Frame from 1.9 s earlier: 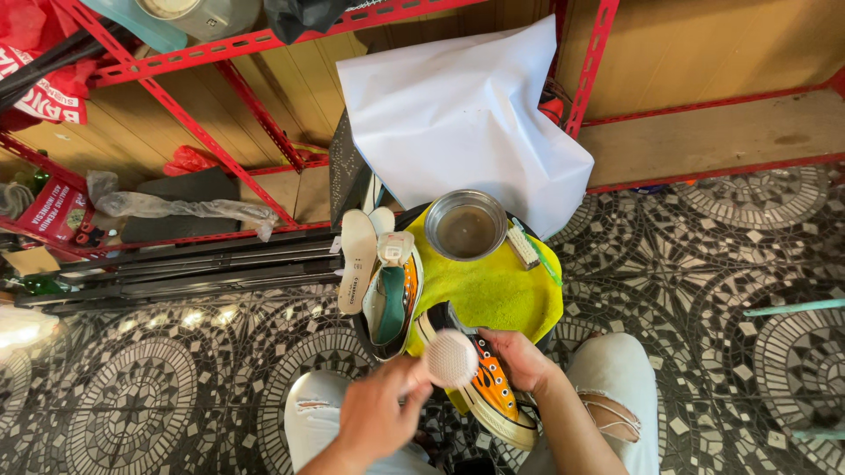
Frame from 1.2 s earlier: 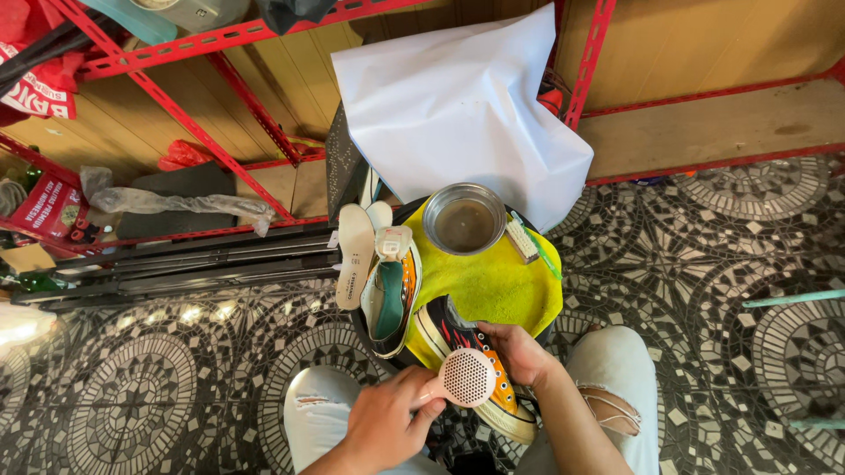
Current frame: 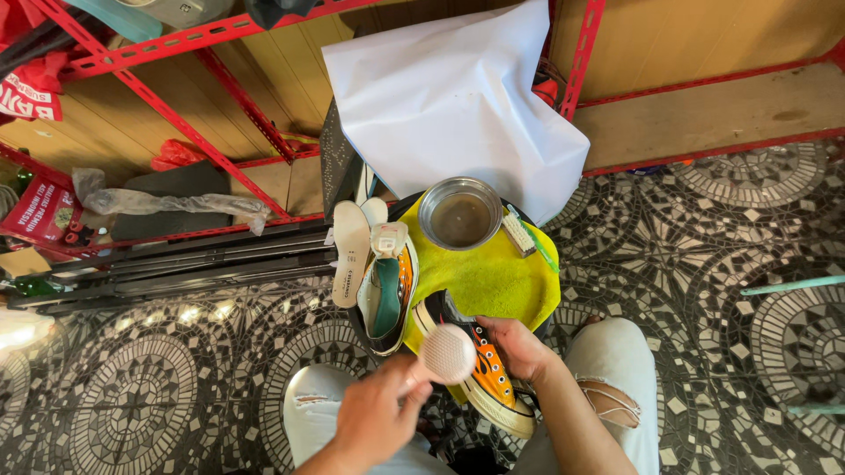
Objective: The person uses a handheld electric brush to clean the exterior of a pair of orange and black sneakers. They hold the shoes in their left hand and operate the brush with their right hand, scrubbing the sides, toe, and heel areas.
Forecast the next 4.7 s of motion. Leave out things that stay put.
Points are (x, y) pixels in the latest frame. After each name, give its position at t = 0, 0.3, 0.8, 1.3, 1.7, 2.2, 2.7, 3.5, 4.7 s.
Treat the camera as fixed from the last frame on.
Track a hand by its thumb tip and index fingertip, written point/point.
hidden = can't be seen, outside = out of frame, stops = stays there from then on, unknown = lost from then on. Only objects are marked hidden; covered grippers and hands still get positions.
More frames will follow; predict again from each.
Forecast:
pink and white handheld hair dryer: (445, 355) (434, 340) (426, 337) (394, 345) (383, 351) (394, 366) (361, 361) (377, 357) (399, 365)
orange and black flame sneaker: (482, 365) (481, 367) (480, 366) (473, 328) (486, 331) (502, 333) (488, 315) (464, 341) (472, 339)
left hand: (427, 382)/(421, 365) (416, 366)/(410, 354) (409, 366)/(405, 352) (375, 383)/(372, 364) (367, 389)/(365, 374) (377, 403)/(380, 393) (348, 402)/(356, 401) (363, 394)/(363, 374) (376, 395)/(379, 378)
right hand: (480, 326)/(461, 324) (475, 322)/(457, 333) (473, 322)/(460, 337) (463, 294)/(472, 306) (467, 332)/(496, 337) (446, 406)/(473, 371) (495, 331)/(477, 335) (463, 350)/(487, 367) (517, 355)/(471, 356)

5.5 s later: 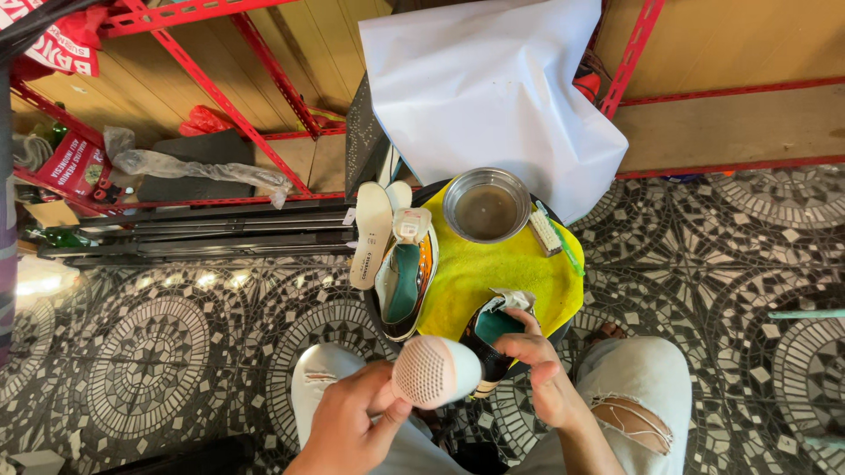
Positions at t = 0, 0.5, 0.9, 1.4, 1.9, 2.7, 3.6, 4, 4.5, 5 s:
pink and white handheld hair dryer: (433, 372) (405, 337) (445, 364) (463, 371) (455, 375) (433, 359) (448, 346) (435, 331) (454, 346) (460, 330)
orange and black flame sneaker: (496, 334) (494, 342) (552, 361) (571, 374) (567, 364) (486, 327) stops
left hand: (408, 395)/(411, 378) (387, 371)/(396, 353) (419, 396)/(427, 383) (436, 401)/(446, 392) (428, 406)/(439, 396) (412, 385)/(410, 369) (426, 364)/(425, 348) (414, 351)/(412, 337) (431, 362)/(428, 344) (439, 340)/(437, 328)
right hand: (555, 370)/(494, 361) (489, 371)/(513, 375) (581, 391)/(582, 385) (586, 420)/(634, 436) (581, 413)/(595, 411) (523, 354)/(498, 361) (553, 365)/(490, 381) (494, 373)/(504, 395) (547, 351)/(499, 367) (557, 347)/(493, 366)

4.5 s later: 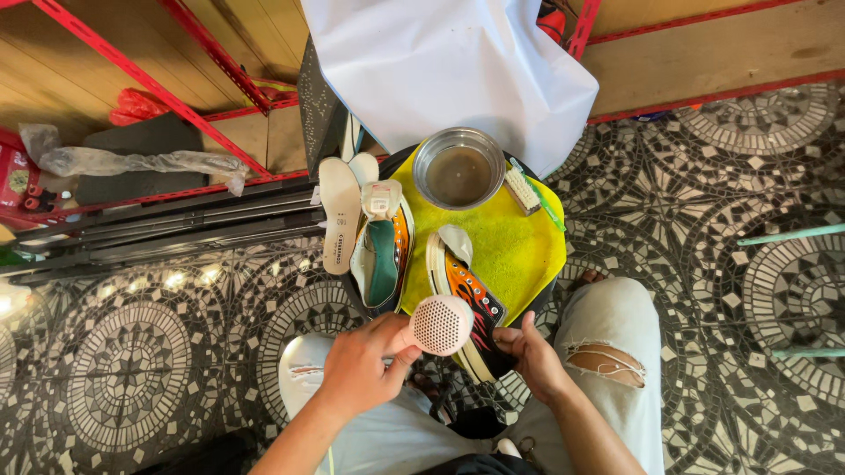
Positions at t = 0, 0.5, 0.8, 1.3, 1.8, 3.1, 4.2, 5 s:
pink and white handheld hair dryer: (440, 326) (444, 309) (479, 381) (441, 306) (428, 279) (502, 401) (446, 287) (444, 297)
left hand: (417, 346)/(412, 327) (423, 323)/(420, 308) (446, 394)/(450, 373) (425, 324)/(419, 316) (413, 303)/(409, 294) (456, 418)/(465, 387) (427, 313)/(424, 301) (425, 325)/(421, 315)
right hand: (533, 313)/(487, 334) (542, 308)/(481, 334) (545, 308)/(485, 337) (545, 308)/(482, 335) (543, 306)/(473, 339) (546, 303)/(487, 338) (492, 311)/(472, 325) (506, 293)/(480, 299)

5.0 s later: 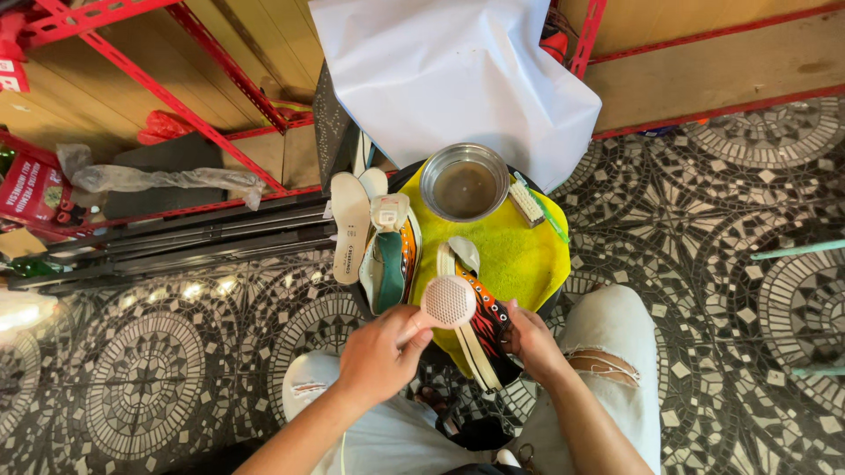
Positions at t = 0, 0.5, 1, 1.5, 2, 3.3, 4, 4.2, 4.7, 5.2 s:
pink and white handheld hair dryer: (448, 302) (442, 292) (443, 286) (463, 304) (477, 322) (467, 313) (471, 313) (457, 293) (470, 314) (435, 278)
orange and black flame sneaker: (478, 319) (468, 316) (468, 316) (468, 316) (468, 316) (468, 316) (465, 308) (463, 316) stops
left hand: (429, 328)/(426, 320) (421, 319)/(421, 306) (420, 316)/(417, 305) (439, 330)/(438, 319) (450, 347)/(443, 335) (441, 334)/(438, 319) (441, 335)/(436, 320) (434, 324)/(430, 310) (442, 332)/(437, 320) (424, 316)/(417, 302)
right hand: (511, 301)/(485, 307) (523, 373)/(536, 407) (493, 421)/(463, 410) (472, 441)/(460, 439) (484, 431)/(471, 438) (550, 391)/(550, 388) (496, 315)/(480, 314) (496, 315)/(477, 313) (503, 322)/(496, 329) (499, 300)/(497, 328)

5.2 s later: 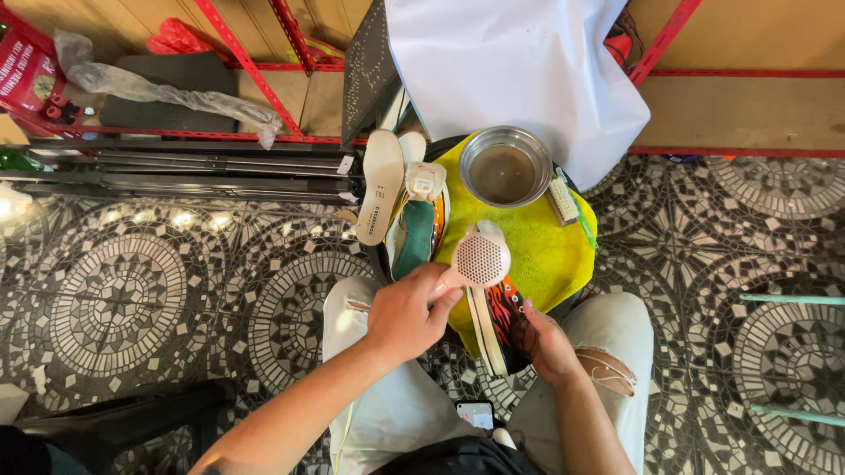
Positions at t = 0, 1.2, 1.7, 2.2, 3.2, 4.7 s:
pink and white handheld hair dryer: (479, 260) (490, 290) (489, 290) (488, 290) (486, 297) (518, 313)
orange and black flame sneaker: (495, 303) hidden hidden hidden (499, 321) (502, 296)
left hand: (462, 295)/(454, 280) (468, 307)/(465, 293) unknown

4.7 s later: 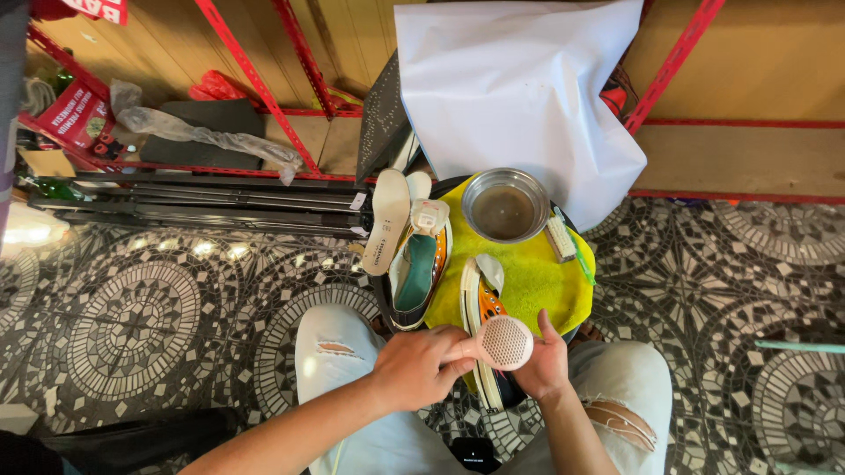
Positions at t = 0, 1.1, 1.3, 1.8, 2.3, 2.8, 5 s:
pink and white handheld hair dryer: (503, 343) (496, 329) (487, 295) (486, 289) (504, 315) (502, 316) (495, 321)
orange and black flame sneaker: (487, 326) (493, 345) stops
left hand: (471, 357)/(466, 342) (471, 345)/(464, 340) (467, 322)/(458, 319) (468, 315)/(468, 312) (484, 334)/(475, 324) (477, 335)/(465, 330) (468, 344)/(464, 336)
right hand: (543, 310)/(490, 319) (539, 314)/(492, 318) (536, 312)/(488, 316) (538, 318)/(497, 322) (534, 316)/(493, 328) (565, 331)/(533, 340) (458, 458)/(443, 448)

